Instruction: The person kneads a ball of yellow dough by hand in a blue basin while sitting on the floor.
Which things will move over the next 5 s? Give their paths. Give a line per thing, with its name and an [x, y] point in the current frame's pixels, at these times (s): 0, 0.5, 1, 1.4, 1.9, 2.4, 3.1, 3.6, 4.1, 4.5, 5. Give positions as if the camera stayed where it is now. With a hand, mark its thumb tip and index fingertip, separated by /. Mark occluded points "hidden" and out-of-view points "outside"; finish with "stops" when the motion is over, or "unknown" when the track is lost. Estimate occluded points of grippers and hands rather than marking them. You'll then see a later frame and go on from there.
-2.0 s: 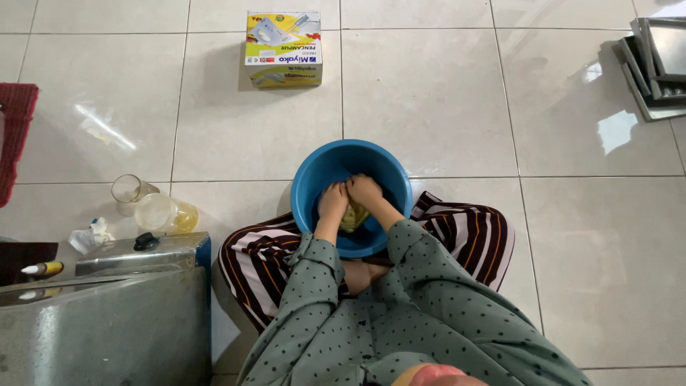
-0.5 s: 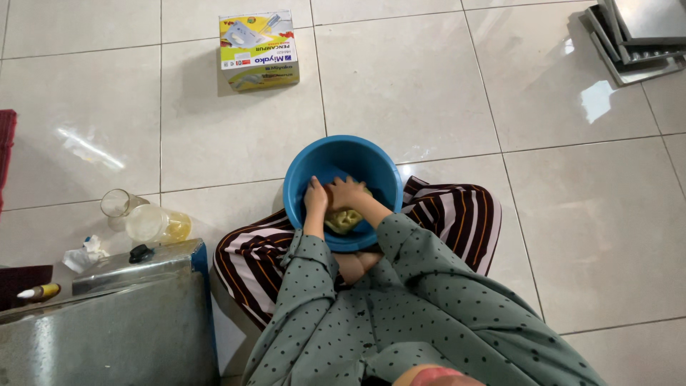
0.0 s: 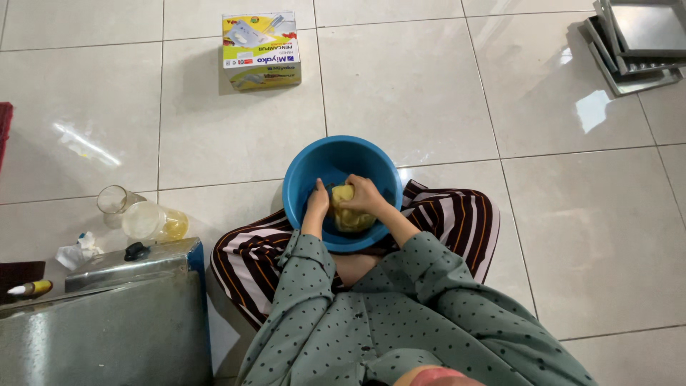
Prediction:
yellow dough ball: [350, 209] [343, 184] [342, 190] [340, 191] [341, 195] [340, 196] [341, 203] [345, 195] [344, 188] [343, 193] [344, 199]
left hand: [318, 180]/[321, 188] [317, 169]/[318, 164] [339, 170]/[337, 168] [338, 169]/[335, 168] [337, 176]/[332, 175] [337, 173]/[335, 174] [326, 191]/[323, 183] [314, 181]/[316, 192] [323, 174]/[320, 162] [319, 176]/[318, 170] [311, 174]/[313, 171]
right hand: [339, 204]/[346, 187] [329, 202]/[329, 181] [341, 174]/[340, 165] [339, 173]/[339, 166] [341, 183]/[341, 176] [335, 178]/[338, 172] [326, 219]/[331, 185] [338, 197]/[350, 178] [334, 211]/[333, 196] [330, 181]/[328, 167] [325, 199]/[327, 184]

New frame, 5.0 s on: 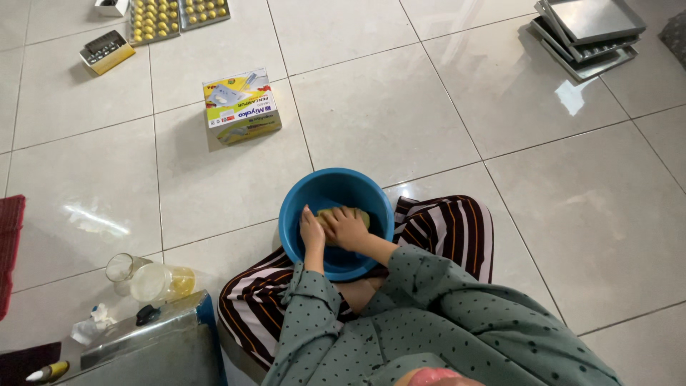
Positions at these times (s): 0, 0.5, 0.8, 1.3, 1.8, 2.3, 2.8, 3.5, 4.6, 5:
yellow dough ball: [342, 225] [340, 221] [342, 227] [342, 229] [343, 237] [341, 232] [344, 240] [349, 240] [344, 217] [344, 228]
left hand: [305, 207]/[308, 204] [308, 206]/[310, 206] [319, 207]/[319, 207] [332, 201]/[330, 205] [339, 225]/[336, 214] [336, 207]/[335, 212] [339, 215]/[335, 215] [317, 209]/[321, 220] [322, 198]/[326, 195] [315, 203]/[325, 204]
right hand: [323, 228]/[322, 214] [319, 214]/[322, 206] [324, 222]/[325, 210] [337, 215]/[333, 210] [343, 228]/[338, 214] [337, 214]/[339, 210] [347, 225]/[341, 220] [330, 253]/[337, 226] [329, 194]/[329, 184] [328, 218]/[329, 210]

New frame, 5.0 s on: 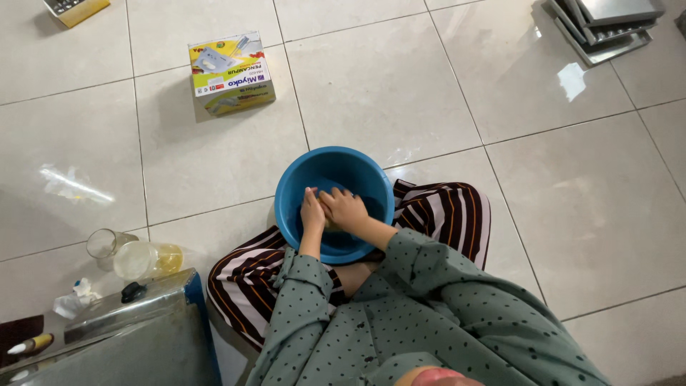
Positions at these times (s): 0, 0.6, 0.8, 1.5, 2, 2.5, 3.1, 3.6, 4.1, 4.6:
yellow dough ball: [337, 213] [337, 220] [331, 207] [333, 212] [342, 219] [334, 219] [335, 225] [323, 204] [329, 208] [329, 219]
left hand: [307, 187]/[318, 187] [303, 187]/[315, 185] [302, 188]/[312, 186] [312, 189]/[315, 186] [333, 199]/[331, 199] [323, 196]/[328, 203] [303, 198]/[310, 203] [295, 194]/[309, 198] [299, 192]/[309, 191] [292, 193]/[307, 192]
right hand: [320, 203]/[322, 194] [322, 211]/[321, 200] [319, 189]/[321, 184] [319, 195]/[319, 193] [354, 183]/[345, 182] [332, 210]/[330, 195] [324, 231]/[324, 207] [325, 211]/[324, 194] [318, 189]/[316, 182] [316, 210]/[314, 201]

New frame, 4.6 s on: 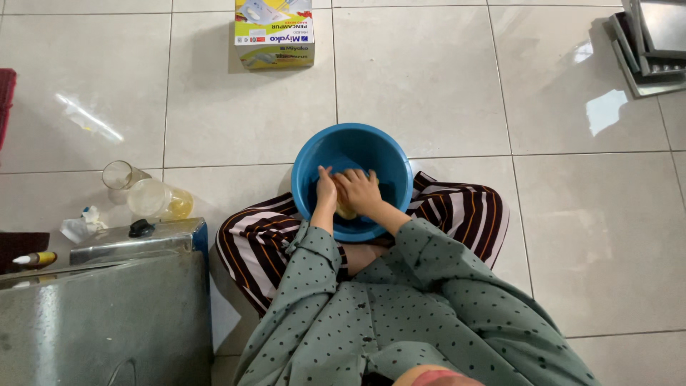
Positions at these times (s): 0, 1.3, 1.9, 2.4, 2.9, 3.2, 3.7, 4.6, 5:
yellow dough ball: [350, 197] [349, 177] [350, 189] [343, 181] [350, 188] [358, 194] [352, 193] stops
left hand: [320, 163]/[333, 166] [326, 156]/[332, 162] [334, 163]/[335, 162] [320, 159]/[318, 157] [336, 169]/[334, 164] [361, 166]/[356, 165] [367, 185]/[365, 176] [361, 179]/[362, 173] [363, 199]/[365, 179]
right hand: [339, 186]/[338, 176] [357, 185]/[363, 166] [342, 171]/[339, 163] [338, 161]/[340, 159] [339, 164]/[339, 162] [381, 166]/[375, 158] [378, 158]/[371, 156] [377, 160]/[370, 157] [372, 163]/[367, 160]

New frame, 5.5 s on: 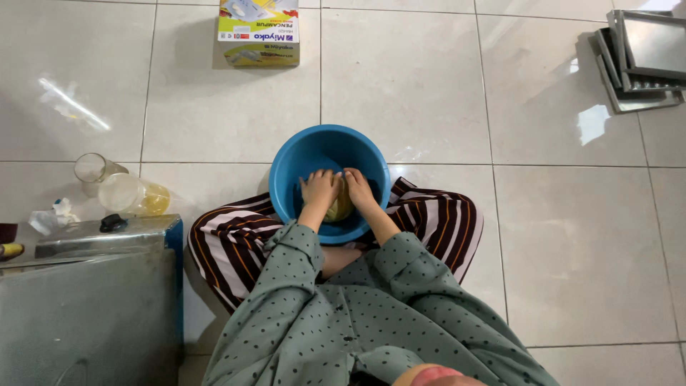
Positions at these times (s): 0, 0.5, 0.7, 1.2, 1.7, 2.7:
yellow dough ball: [332, 199] [335, 201] [336, 201] [334, 189] [327, 175] [332, 185]
left hand: [339, 172]/[332, 174] [308, 170]/[310, 174] [311, 172]/[312, 177] [314, 168]/[310, 175] [315, 153]/[312, 158] [303, 160]/[312, 160]
right hand: [346, 171]/[343, 168] [313, 209]/[314, 179] [312, 207]/[316, 180] [330, 185]/[339, 169] [330, 175]/[336, 159] [316, 164]/[325, 161]

